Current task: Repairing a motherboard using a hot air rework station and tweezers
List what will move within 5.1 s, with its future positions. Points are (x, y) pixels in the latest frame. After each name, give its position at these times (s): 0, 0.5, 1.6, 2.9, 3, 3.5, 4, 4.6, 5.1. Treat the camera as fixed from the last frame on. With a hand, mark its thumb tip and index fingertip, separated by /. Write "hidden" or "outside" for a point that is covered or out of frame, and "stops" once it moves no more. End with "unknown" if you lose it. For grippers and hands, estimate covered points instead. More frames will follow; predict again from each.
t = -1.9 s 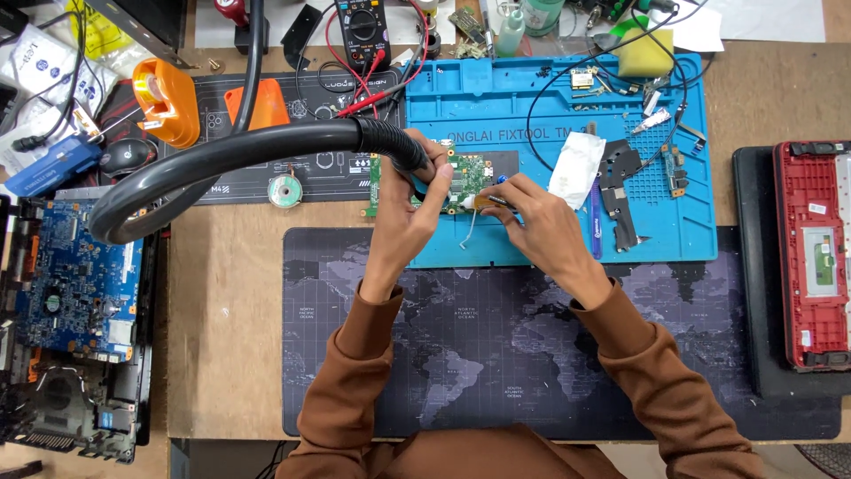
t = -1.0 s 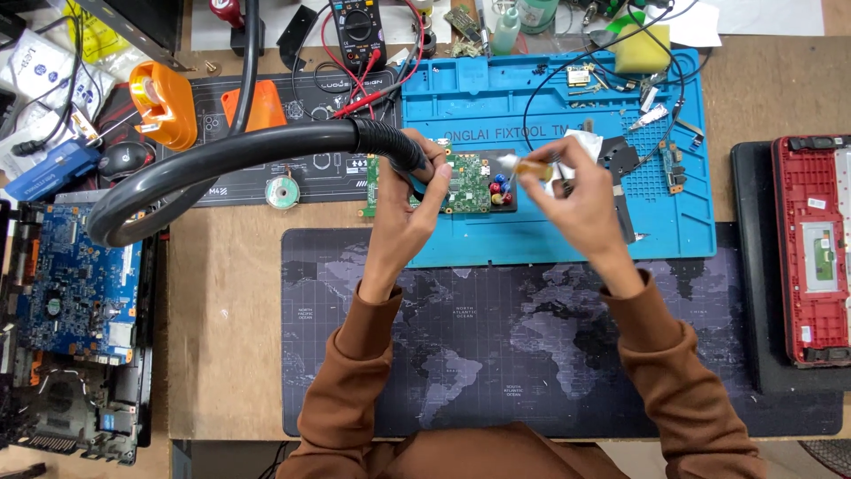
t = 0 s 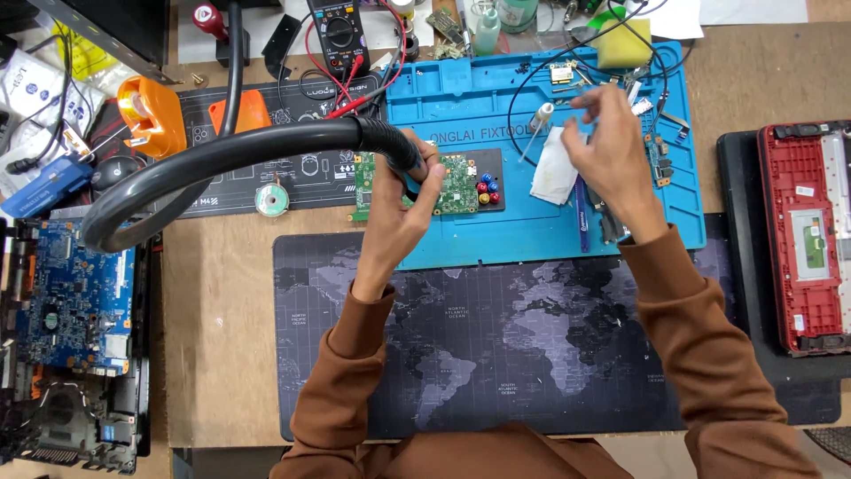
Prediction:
metal tweezers: (561, 128) (532, 157) (500, 193) (492, 196) stops
left hand: (441, 168)/(429, 152) (433, 167)/(424, 172) (443, 166)/(437, 173) (436, 162)/(429, 164) stops
right hand: (569, 120)/(578, 105) (528, 153)/(517, 144) (488, 192)/(491, 189) (471, 199)/(476, 194) stops

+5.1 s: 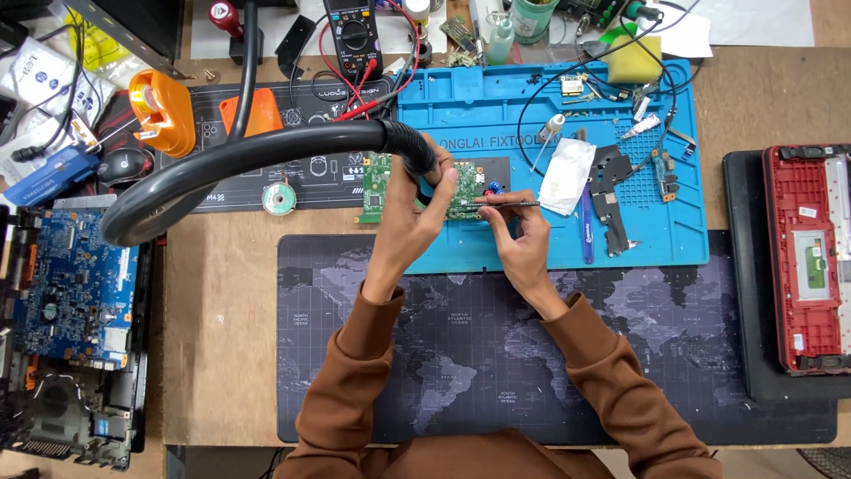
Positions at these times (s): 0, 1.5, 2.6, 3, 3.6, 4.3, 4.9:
hot air gun with black hose: (420, 157) (415, 160) (415, 162) (414, 163) (408, 166) stops
left hand: (449, 168)/(442, 171) (445, 166)/(438, 174) (445, 169)/(439, 178) (444, 171)/(438, 177) (441, 174)/(432, 182) (434, 180)/(426, 184) (436, 171)/(428, 178)

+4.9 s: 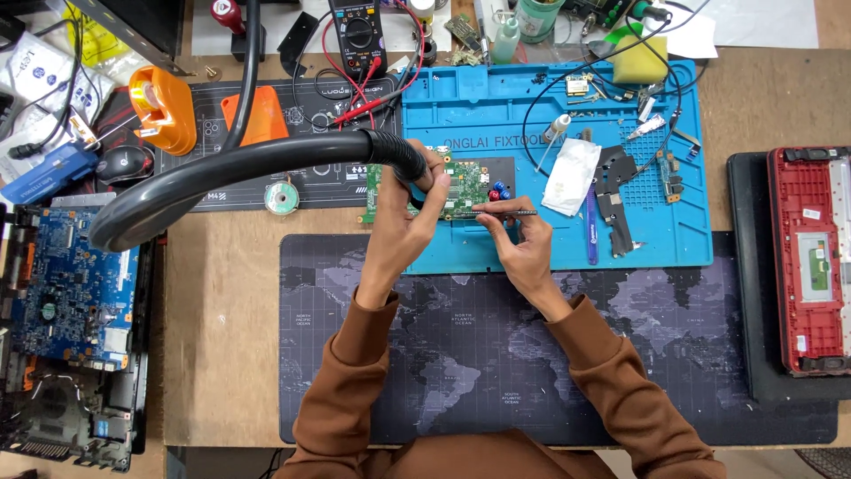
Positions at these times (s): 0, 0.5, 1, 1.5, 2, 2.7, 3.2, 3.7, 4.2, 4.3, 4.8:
hot air gun with black hose: (411, 166) (419, 167) (418, 166) (414, 166) (413, 166) (404, 170) (412, 167) (410, 167) (410, 167) (410, 167) (392, 167)
left hand: (444, 172)/(435, 180) (447, 178)/(441, 186) (446, 176)/(440, 182) (444, 174)/(437, 183) (443, 175)/(438, 181) (438, 180)/(430, 186) (443, 175)/(437, 183) (442, 175)/(435, 184) (442, 175)/(435, 183) (442, 175)/(435, 183) (424, 175)/(415, 180)

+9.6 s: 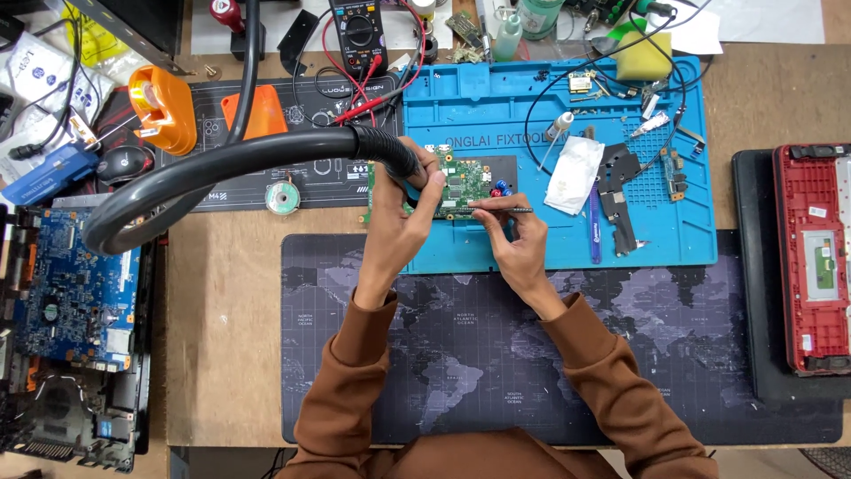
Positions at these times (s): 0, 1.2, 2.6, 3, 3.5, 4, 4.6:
hot air gun with black hose: (404, 164) (401, 161) (382, 170) (389, 174) (397, 169) stops
left hand: (435, 172)/(428, 173) (433, 170)/(426, 171) (415, 171)/(405, 160) (421, 177)/(409, 165) (426, 172)/(417, 161) stops

